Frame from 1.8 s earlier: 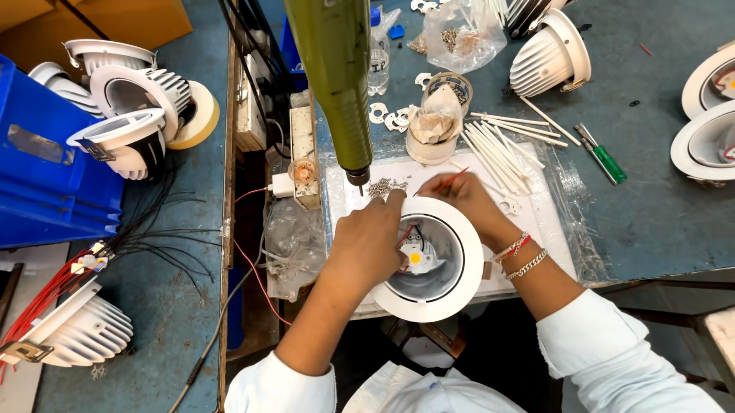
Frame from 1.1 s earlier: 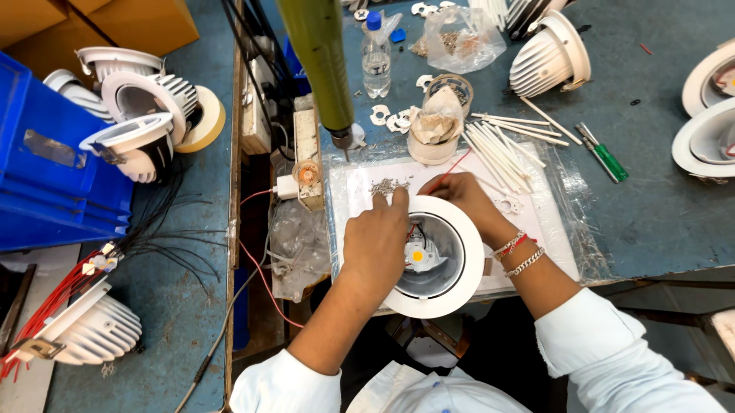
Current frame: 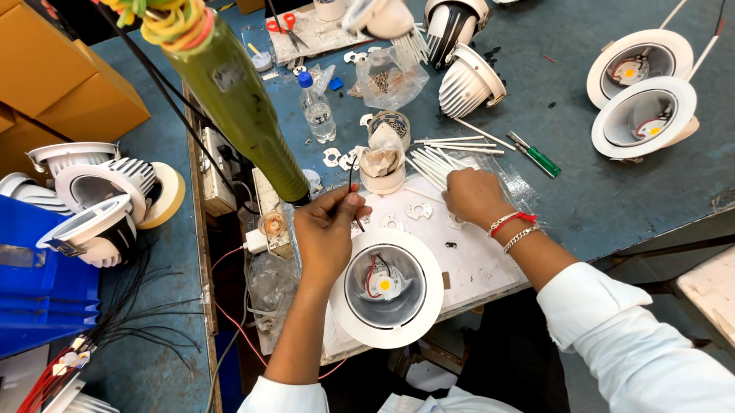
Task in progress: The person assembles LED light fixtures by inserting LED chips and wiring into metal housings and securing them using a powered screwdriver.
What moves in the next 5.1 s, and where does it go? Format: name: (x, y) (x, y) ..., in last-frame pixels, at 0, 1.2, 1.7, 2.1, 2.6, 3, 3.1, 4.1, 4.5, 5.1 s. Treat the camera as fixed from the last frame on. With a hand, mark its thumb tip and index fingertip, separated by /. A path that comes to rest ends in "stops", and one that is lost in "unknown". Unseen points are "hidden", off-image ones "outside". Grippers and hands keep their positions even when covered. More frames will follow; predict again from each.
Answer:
white insulating sleeve: hidden (393, 92) (412, 85) (420, 84) (381, 119) (381, 137) (374, 146) (379, 191) (383, 194) (384, 201)
left hand: (352, 195)/(357, 187) (363, 190)/(368, 190) (364, 189)/(369, 190) (367, 189)/(371, 190) (372, 192)/(370, 184) (352, 214)/(343, 171) (350, 217)/(338, 174) (354, 265)/(337, 228) (351, 264)/(337, 226) (361, 272)/(350, 244)
right hand: (445, 195)/(456, 194) (375, 142)/(374, 128) (380, 152)/(377, 138) (382, 150)/(379, 136) (371, 182)/(364, 166) (366, 193)/(358, 175) (365, 203)/(359, 188) (380, 247)/(374, 242) (380, 244)/(372, 238) (377, 240)/(367, 235)

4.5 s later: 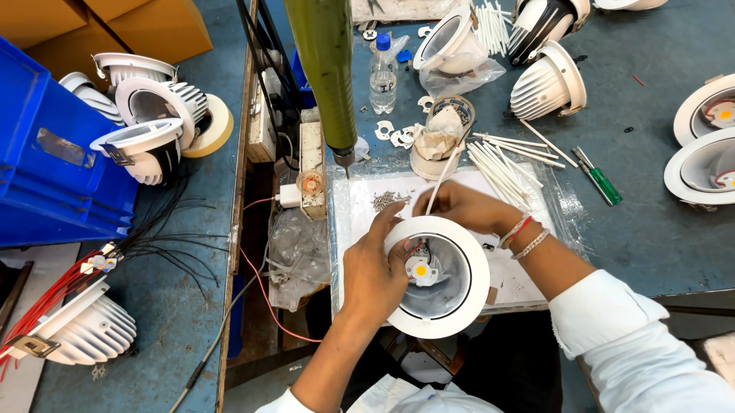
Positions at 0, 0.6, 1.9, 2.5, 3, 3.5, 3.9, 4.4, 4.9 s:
white round light housing: (433, 276) (429, 275) (424, 276) (421, 278) (419, 281) (418, 276) (419, 273) (419, 276) (419, 281)
white insulating sleeve: (442, 180) (443, 187) (436, 189) (426, 198) (429, 193) (432, 187) (434, 188) (432, 190) (421, 192)
left hand: (403, 243)/(399, 202) (414, 254)/(409, 224) (442, 325)/(414, 275) (441, 320)/(414, 267) (460, 339)/(419, 264) (433, 332)/(414, 262) (432, 327)/(415, 265) stops
right hand: (427, 230)/(420, 222) (426, 226)/(417, 218) (423, 228)/(418, 221) (417, 231)/(414, 225) (419, 232)/(412, 226) (414, 234)/(406, 227) (413, 231)/(406, 223) (411, 231)/(408, 228) (407, 234)/(406, 233)

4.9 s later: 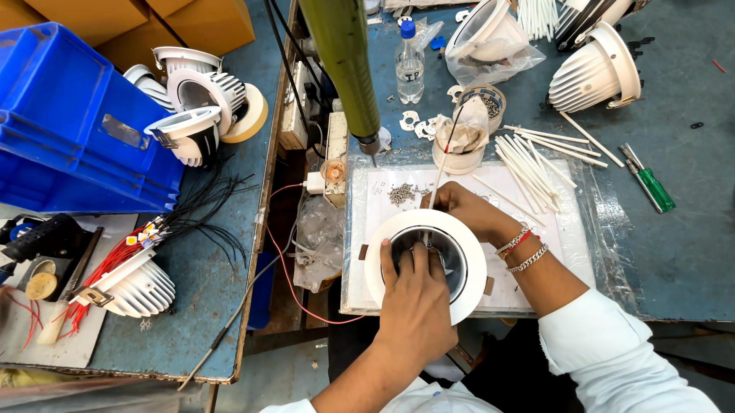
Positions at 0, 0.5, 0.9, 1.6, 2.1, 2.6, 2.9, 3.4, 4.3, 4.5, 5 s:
white insulating sleeve: (439, 179) (432, 176) (437, 177) (442, 177) (446, 176) (448, 179) (442, 180) (440, 181) (434, 177) (442, 180) (412, 189)
left hand: (438, 314)/(423, 256) (446, 314)/(431, 257) (450, 317)/(432, 259) (448, 317)/(432, 261) (445, 318)/(431, 265) (446, 316)/(423, 253) (445, 315)/(424, 254) (442, 320)/(421, 261) (456, 318)/(429, 253) (460, 320)/(438, 252) (476, 319)/(460, 237)
right hand: (421, 221)/(421, 220) (425, 220)/(420, 208) (436, 157)/(448, 128) (454, 140)/(451, 143) (463, 141)/(456, 139) (429, 221)/(422, 214) (427, 226)/(418, 219) (425, 227)/(416, 221) (423, 213)/(415, 209) (440, 162)/(436, 152) (415, 147)/(412, 144)

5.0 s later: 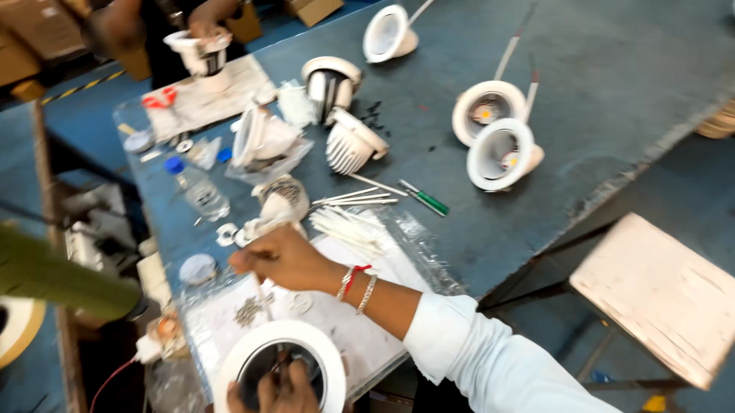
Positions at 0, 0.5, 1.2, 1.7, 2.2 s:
white round light housing: (281, 376) (304, 360) (298, 377) stops
LED chip with red and black wires: hidden (318, 356) (289, 379) stops
white insulating sleeve: (261, 296) (291, 268) stops
small black clip: (377, 296) (377, 296) (379, 280) (322, 346) (311, 339)
left hand: (366, 392)/(319, 323) (356, 394)/(299, 326) (262, 372)/(253, 356) (286, 372)/(281, 365) (274, 363)/(272, 357)
right hand: (241, 261)/(239, 257) (395, 250)/(394, 240) (372, 295)/(370, 292) (311, 355)/(306, 357) (294, 358)/(283, 353)

